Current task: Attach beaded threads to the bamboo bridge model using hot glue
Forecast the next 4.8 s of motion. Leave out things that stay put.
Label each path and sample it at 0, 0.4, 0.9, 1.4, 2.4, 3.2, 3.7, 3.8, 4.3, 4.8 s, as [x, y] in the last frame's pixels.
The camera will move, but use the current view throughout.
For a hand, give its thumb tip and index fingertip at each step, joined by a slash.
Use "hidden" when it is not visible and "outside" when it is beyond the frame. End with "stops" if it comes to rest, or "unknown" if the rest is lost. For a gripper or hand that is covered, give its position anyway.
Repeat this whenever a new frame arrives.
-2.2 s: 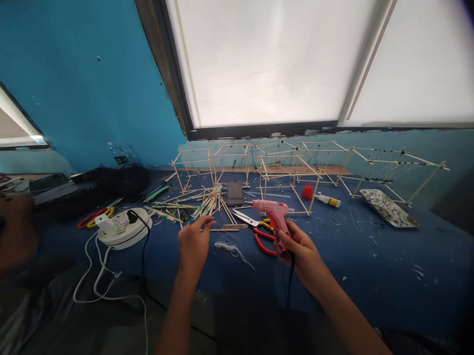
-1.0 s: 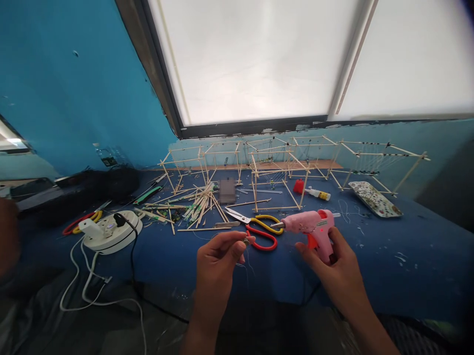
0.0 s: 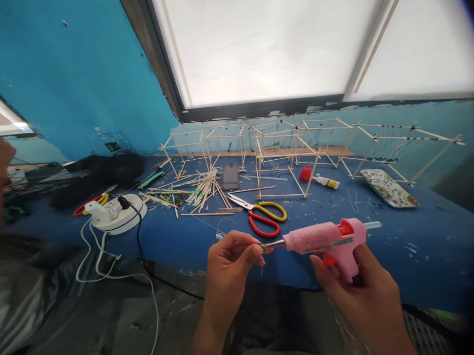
pink hot glue gun: [335, 241] [333, 240] [331, 240] [328, 241] [334, 241] [330, 241] [324, 239] [322, 238] [310, 240] [311, 239]
small green beaded thread: [264, 248] [263, 248] [262, 248] [261, 249] [262, 244] [262, 243] [262, 244] [262, 244] [260, 240] [259, 239]
right hand: [316, 256]/[334, 266] [317, 255]/[329, 267] [315, 256]/[331, 270] [311, 258]/[327, 268] [309, 260]/[327, 263] [305, 261]/[325, 261] [305, 262]/[323, 267] [305, 262]/[319, 263] [335, 253]/[308, 264] [341, 263]/[313, 272]

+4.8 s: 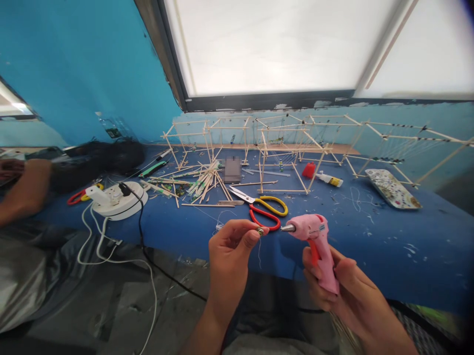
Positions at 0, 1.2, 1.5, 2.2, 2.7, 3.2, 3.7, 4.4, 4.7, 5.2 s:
pink hot glue gun: [314, 233] [340, 213] stops
small green beaded thread: [261, 231] [270, 232] [281, 232] [289, 237] [288, 239] [296, 238] [299, 237] [290, 241] [289, 239] [293, 241]
left hand: [262, 228]/[259, 229] [273, 228]/[269, 229] [280, 226]/[278, 227] [284, 231]/[287, 233] [283, 234]/[288, 242] [296, 240]/[294, 235] [291, 237]/[292, 237] [289, 242]/[288, 235] [289, 240]/[284, 235] [295, 246]/[288, 241]
right hand: [342, 258]/[312, 266] [332, 232]/[341, 227] [301, 248]/[300, 246] [292, 246]/[296, 241] [293, 248]/[291, 240] [297, 243]/[296, 239] [300, 243]/[298, 235] [293, 246]/[290, 237] [303, 246]/[304, 239] [305, 254]/[303, 242]

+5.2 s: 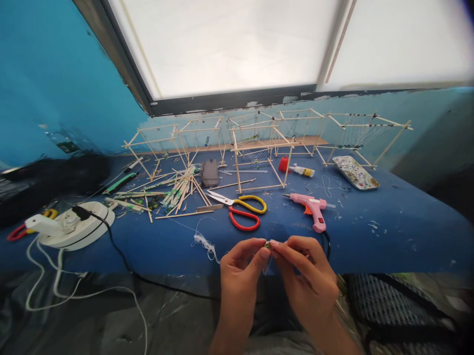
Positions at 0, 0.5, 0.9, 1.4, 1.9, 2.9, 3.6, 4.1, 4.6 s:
small green beaded thread: [267, 244] [269, 245] [269, 247] [269, 249] [270, 248] [256, 243] [239, 236] [264, 248] [269, 250]
left hand: [269, 248]/[263, 244] [269, 249]/[265, 245] [269, 250]/[267, 245] [271, 253]/[267, 247] [269, 250]/[269, 246] [253, 244]/[255, 241] [237, 238]/[236, 233] [264, 247]/[264, 243] [269, 254]/[267, 248]
right hand: [280, 254]/[274, 244] [281, 253]/[277, 247] [280, 254]/[275, 251] [279, 252]/[277, 251] [281, 249]/[278, 249] [341, 227]/[335, 238] unknown

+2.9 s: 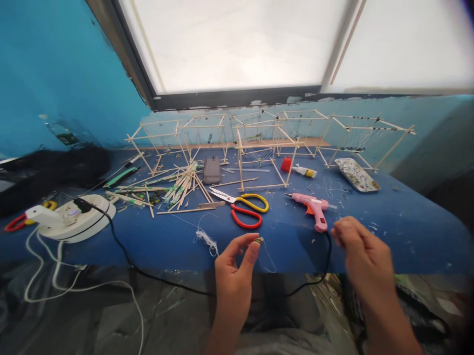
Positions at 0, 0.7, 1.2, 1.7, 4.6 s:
small green beaded thread: [259, 240] [244, 232] [268, 244] [274, 247] [264, 234]
left hand: [257, 241]/[258, 238] [242, 234]/[240, 230] [268, 244]/[268, 240] [274, 251]/[271, 245] [222, 245]/[236, 256]

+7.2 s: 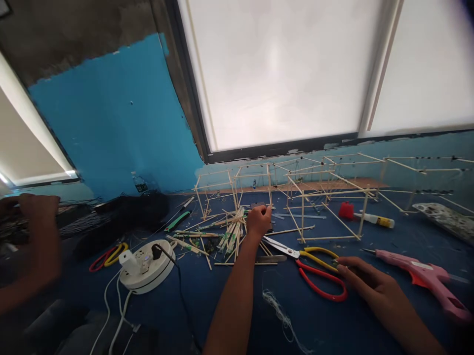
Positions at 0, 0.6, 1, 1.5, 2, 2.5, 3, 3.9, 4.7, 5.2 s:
left hand: [272, 209]/[268, 207] [273, 213]/[269, 210] [272, 211]/[268, 212] [273, 212]/[269, 211] [279, 210]/[279, 217] [290, 215]/[286, 216] [273, 203]/[293, 217] [289, 220]/[286, 205] [281, 213]/[283, 211] [282, 214]/[283, 213]

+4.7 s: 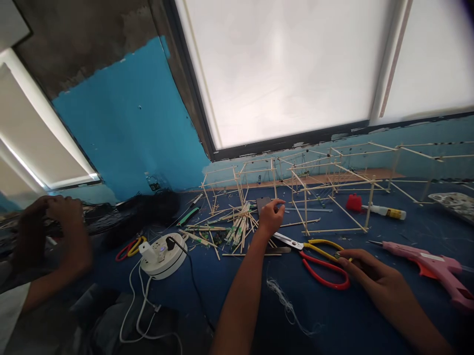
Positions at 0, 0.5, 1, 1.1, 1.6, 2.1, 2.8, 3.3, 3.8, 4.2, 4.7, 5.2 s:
small green beaded thread: [338, 255] [337, 255] [334, 255] [335, 255] [330, 258] [327, 258] [332, 261] [337, 253] [342, 251] [346, 249] [351, 253] [356, 244]
left hand: [284, 206]/[286, 204] [285, 207]/[287, 206] [285, 208]/[287, 207] [284, 206]/[285, 205] [282, 206]/[285, 205] [278, 206]/[281, 206] [276, 208]/[279, 206] [295, 229]/[305, 235] [398, 274]/[413, 312] [347, 248]/[337, 235] [372, 268]/[354, 252] [369, 281]/[365, 275]
right hand: [340, 261]/[338, 256] [341, 259]/[339, 256] [339, 258]/[336, 256] [339, 259]/[336, 258] [337, 266]/[333, 260] [331, 261]/[327, 258] [336, 261]/[332, 262] [347, 262]/[340, 254] unknown

